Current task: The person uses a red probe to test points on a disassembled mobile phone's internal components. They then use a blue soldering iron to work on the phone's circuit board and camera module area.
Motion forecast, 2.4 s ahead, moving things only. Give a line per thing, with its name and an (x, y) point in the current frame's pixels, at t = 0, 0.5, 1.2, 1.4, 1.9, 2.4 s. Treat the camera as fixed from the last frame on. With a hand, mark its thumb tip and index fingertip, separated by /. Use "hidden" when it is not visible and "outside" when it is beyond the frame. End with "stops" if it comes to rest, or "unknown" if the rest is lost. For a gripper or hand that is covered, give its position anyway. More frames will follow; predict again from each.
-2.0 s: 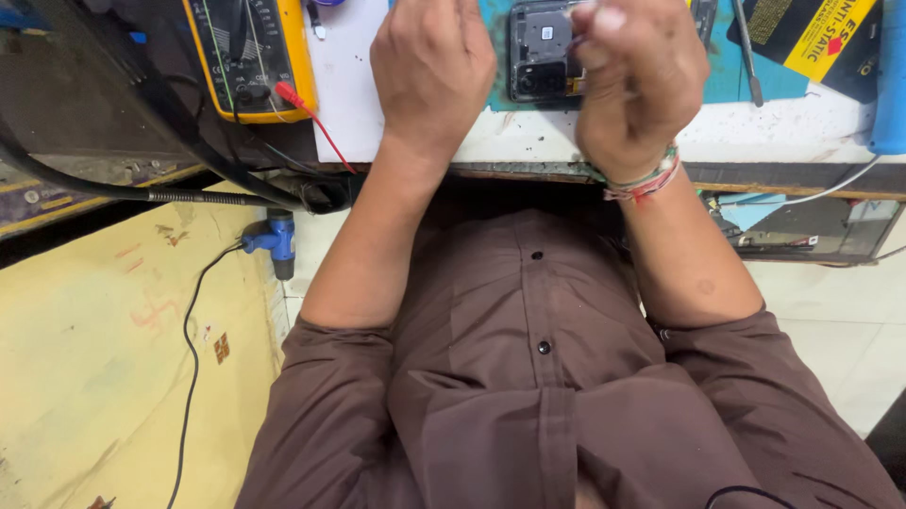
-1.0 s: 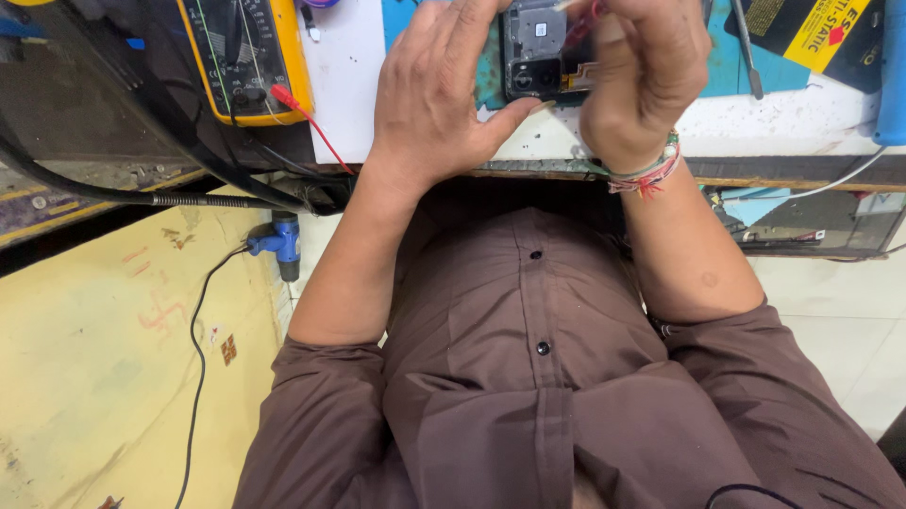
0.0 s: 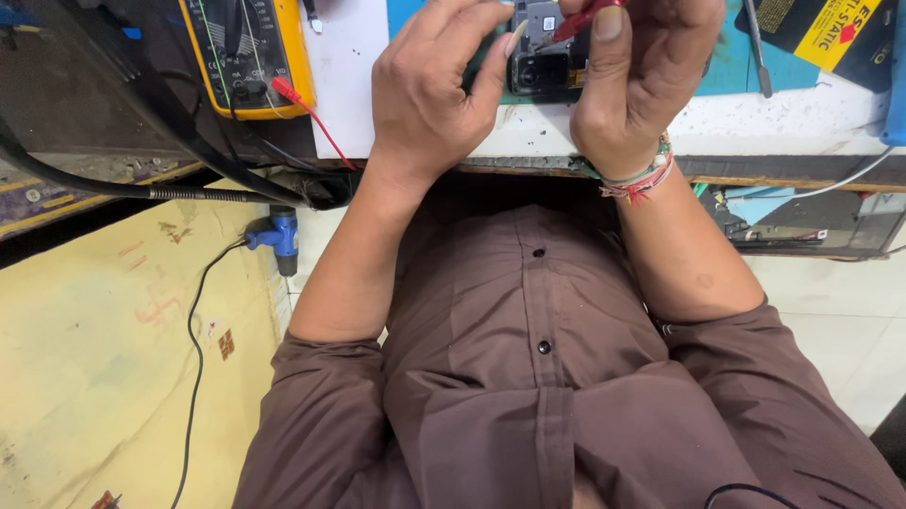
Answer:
red precision screwdriver (probe): (580, 20) (540, 35) (546, 30) (542, 32) (555, 22) (552, 11)
left hand: (505, 39)/(501, 15) (505, 38)/(505, 11) (498, 42)/(500, 13) (500, 42)/(502, 13) (507, 61)/(516, 3) (486, 12)/outside
right hand: (604, 15)/outside (546, 29)/(542, 14) (559, 19)/(547, 3) (552, 23)/outside (586, 13)/outside outside

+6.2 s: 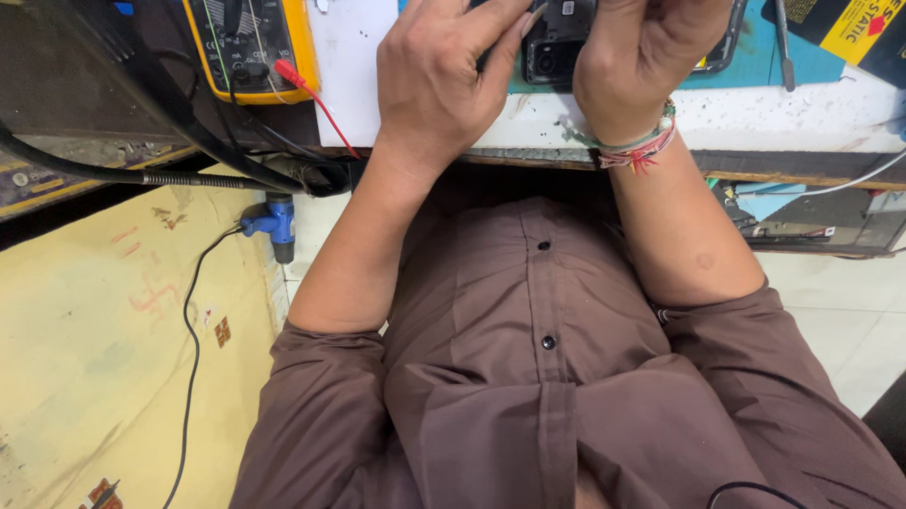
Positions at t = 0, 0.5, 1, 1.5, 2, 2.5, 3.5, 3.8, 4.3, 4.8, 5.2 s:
left hand: (528, 18)/outside outside/(458, 14) (550, 86)/outside (547, 83)/outside (546, 84)/outside (526, 8)/outside (529, 25)/(516, 12) (526, 17)/(497, 25) (512, 18)/outside (536, 85)/outside (537, 48)/(530, 16)

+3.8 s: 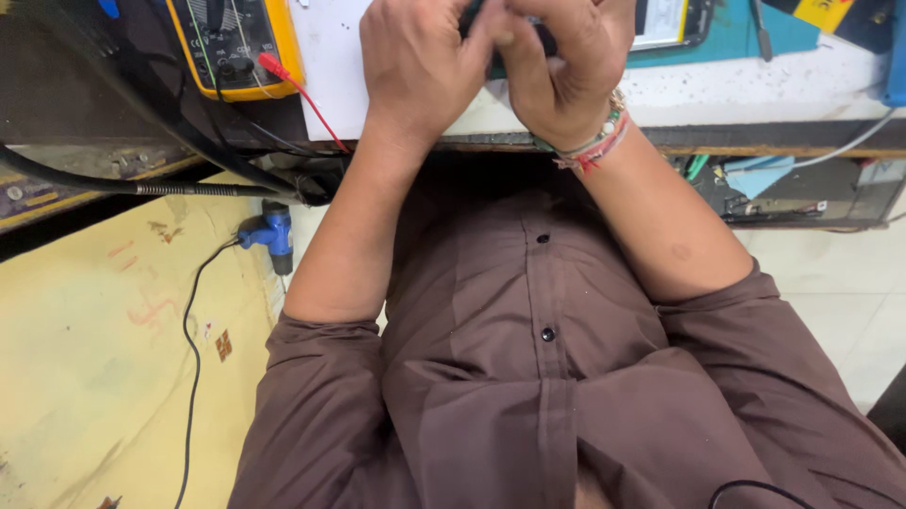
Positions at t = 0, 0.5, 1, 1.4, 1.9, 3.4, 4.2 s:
red precision screwdriver (probe): hidden hidden hidden outside (558, 4) hidden hidden
left hand: (505, 2)/(477, 11) (491, 3)/outside (518, 69)/outside (517, 32)/outside outside/(427, 10) (503, 66)/(504, 1) (500, 69)/(499, 6)
right hand: (512, 8)/outside outside outside outside (566, 14)/outside (508, 31)/(505, 14) (508, 30)/(502, 1)

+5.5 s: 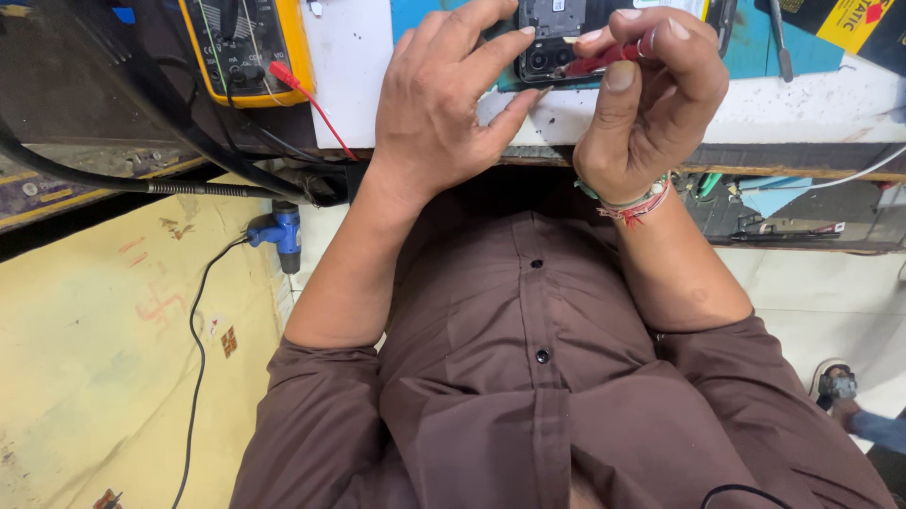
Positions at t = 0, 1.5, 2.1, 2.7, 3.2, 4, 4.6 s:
red precision screwdriver (probe): (612, 57) (563, 66) (574, 53) (566, 54) (633, 37) (614, 73) (605, 61)
left hand: (523, 101)/(524, 33) (520, 94)/(522, 29) (519, 95)/(522, 32) (519, 99)/(523, 35) (527, 92)/(527, 66) (531, 86)/(526, 66) (498, 44)/(483, 5)
right hand: (619, 68)/(671, 26) (578, 66)/(582, 41) (576, 61)/(585, 38) (577, 64)/(594, 26) (656, 41)/outside (599, 77)/(637, 65) (625, 51)/(636, 30)

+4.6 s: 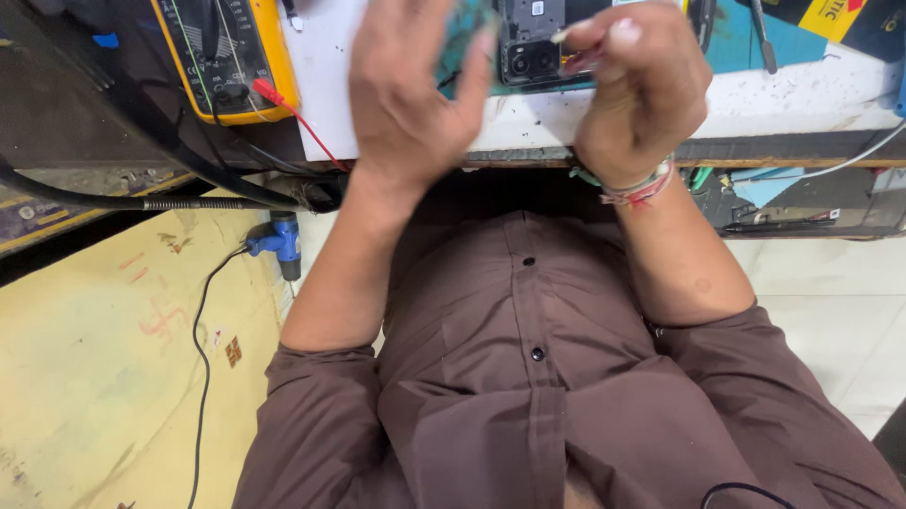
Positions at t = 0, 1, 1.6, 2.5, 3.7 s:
red precision screwdriver (probe): (589, 58) (591, 58) (571, 74) (635, 26) (697, 15)
left hand: (482, 44)/(465, 6) (537, 97)/(534, 34) (537, 99)/(533, 34) (538, 99)/(534, 43) (533, 83)/(530, 59)
right hand: (608, 47)/(618, 25) (595, 67)/(609, 49) (549, 79)/(567, 77) (651, 28)/outside (732, 25)/outside

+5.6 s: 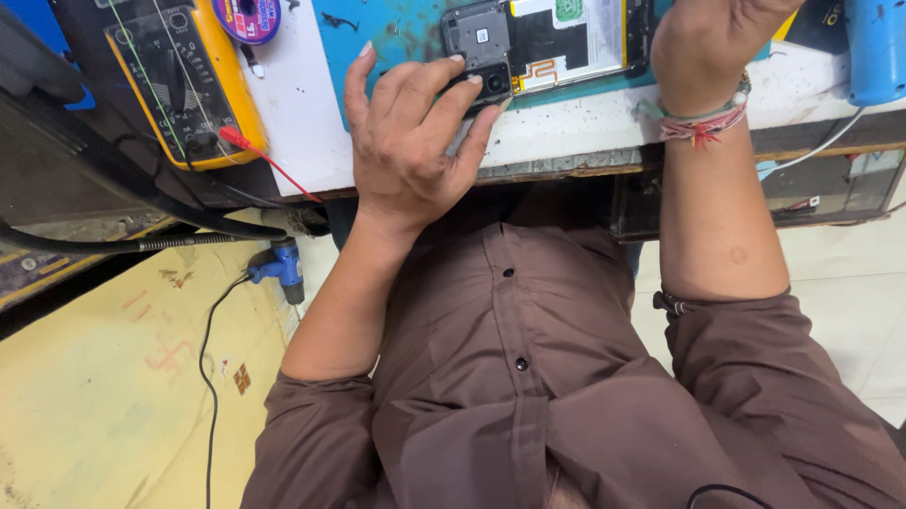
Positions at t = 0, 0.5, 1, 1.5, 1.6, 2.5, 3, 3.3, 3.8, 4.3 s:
left hand: (486, 112)/(473, 83) (491, 113)/(473, 86) (595, 77)/(583, 40) (588, 69)/(577, 35) (585, 71)/(574, 37) (578, 61)/(570, 42) (545, 52)/(554, 30) (429, 6)/outside (589, 59)/(578, 25) (590, 57)/(581, 23)

